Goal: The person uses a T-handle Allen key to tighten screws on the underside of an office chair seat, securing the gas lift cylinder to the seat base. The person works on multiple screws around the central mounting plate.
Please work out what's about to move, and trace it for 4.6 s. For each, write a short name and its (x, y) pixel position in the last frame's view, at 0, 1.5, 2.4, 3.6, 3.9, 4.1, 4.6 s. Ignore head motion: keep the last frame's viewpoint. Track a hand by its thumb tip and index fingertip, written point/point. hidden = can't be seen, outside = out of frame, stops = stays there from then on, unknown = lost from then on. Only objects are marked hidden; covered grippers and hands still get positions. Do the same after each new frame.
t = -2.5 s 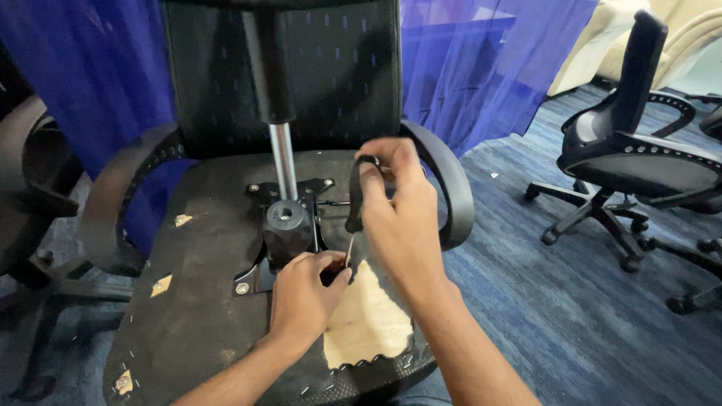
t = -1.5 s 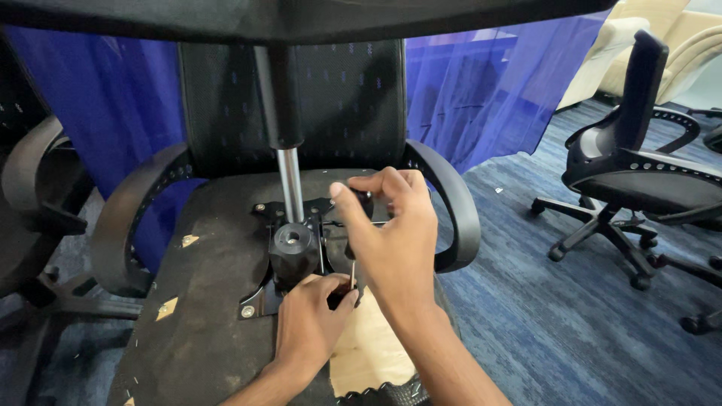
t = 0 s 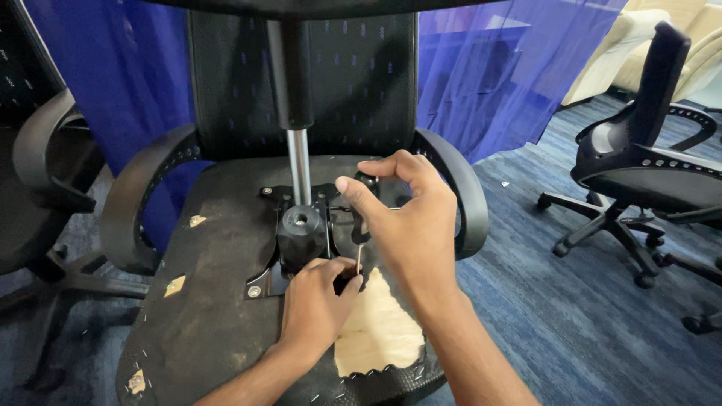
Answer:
right hand: (343, 186)/(370, 177) (359, 174)/(369, 165) (359, 177)/(367, 170) (361, 175)/(384, 169) (381, 181)/(385, 170) (362, 177)/(382, 171) (357, 176)/(382, 169)

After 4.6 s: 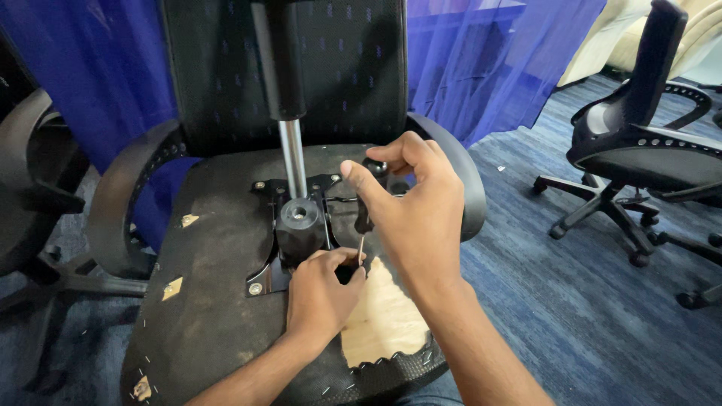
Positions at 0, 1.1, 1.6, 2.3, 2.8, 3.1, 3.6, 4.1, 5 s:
right hand: (352, 165)/(377, 157) (362, 171)/(368, 166) (358, 172)/(370, 163) (343, 177)/(348, 158) (357, 167)/(368, 158) (359, 163)/(367, 154) (368, 163)/(375, 155) (349, 178)/(371, 170) (351, 169)/(372, 157)

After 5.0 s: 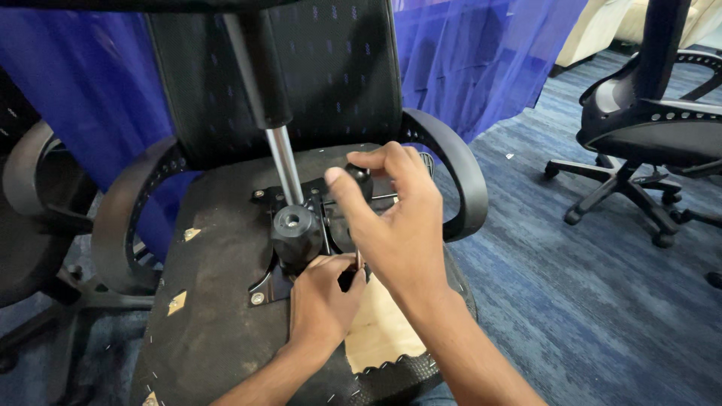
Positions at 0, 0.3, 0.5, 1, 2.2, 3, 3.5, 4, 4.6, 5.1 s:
silver screw: (360, 271) (359, 272) hidden hidden (348, 278) (346, 278) (349, 278) (352, 277) hidden hidden
right hand: (336, 175)/(356, 161) (337, 182)/(359, 172) (333, 186)/(333, 167) (334, 185)/(345, 168) (342, 172)/(354, 167) (336, 176)/(346, 164) (335, 176)/(355, 173) (332, 183)/(350, 164) (332, 174)/(357, 168) (324, 173)/(347, 169)

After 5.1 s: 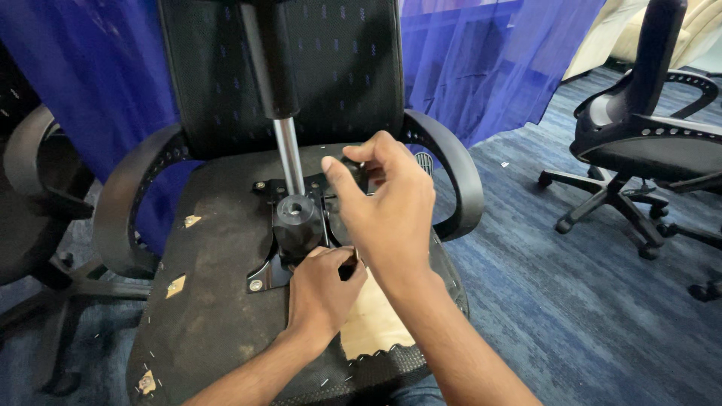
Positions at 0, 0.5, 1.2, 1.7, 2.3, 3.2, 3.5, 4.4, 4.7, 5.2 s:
black-handled hex screwdriver: (355, 208) (353, 207) (370, 195) (336, 205) (328, 221) (302, 237) (305, 228) (313, 232) stops
worn black office chair with mounting plate and gas lift: (297, 237) (297, 237) (299, 235) (299, 236) (311, 233) stops
silver screw: (256, 285) (256, 285) (256, 285) (281, 288) (295, 287) (319, 285) stops
left hand: (362, 261)/(359, 254) (363, 265)/(359, 263) (288, 285)/(269, 251) (314, 277)/(285, 249) (325, 283)/(319, 263) (326, 273)/(315, 279) (321, 268)/(321, 262) (329, 281)/(323, 269) stops
right hand: (330, 163)/(353, 161) (328, 165)/(351, 164) (364, 154)/(384, 131) (329, 158)/(351, 141) (317, 188)/(328, 164) (280, 216)/(279, 187) (285, 195)/(285, 169) (294, 194)/(298, 183) (287, 182)/(297, 168) (294, 183)/(299, 170)

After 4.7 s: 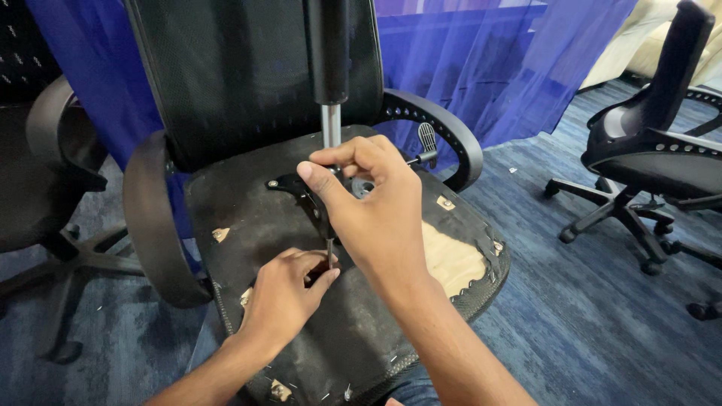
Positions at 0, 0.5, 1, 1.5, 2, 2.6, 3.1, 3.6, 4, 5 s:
right hand: (306, 167)/(318, 154) (313, 169)/(319, 157) (314, 168)/(322, 150) (323, 165)/(326, 140) (339, 165)/(337, 154) (334, 167)/(330, 149) (333, 167)/(336, 161) (312, 174)/(318, 159) stops

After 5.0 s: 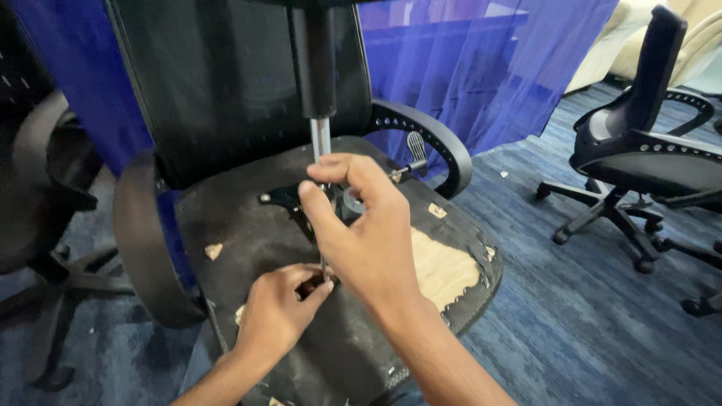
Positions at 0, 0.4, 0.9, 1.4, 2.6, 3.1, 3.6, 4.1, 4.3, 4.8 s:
right hand: (305, 184)/(317, 174) (296, 186)/(311, 173) (283, 182)/(323, 176) (297, 175)/(319, 174) (282, 181)/(305, 170) (314, 174)/(327, 157) (310, 184)/(324, 166) (282, 190)/(306, 181) (294, 194)/(312, 183) (307, 186)/(324, 169)

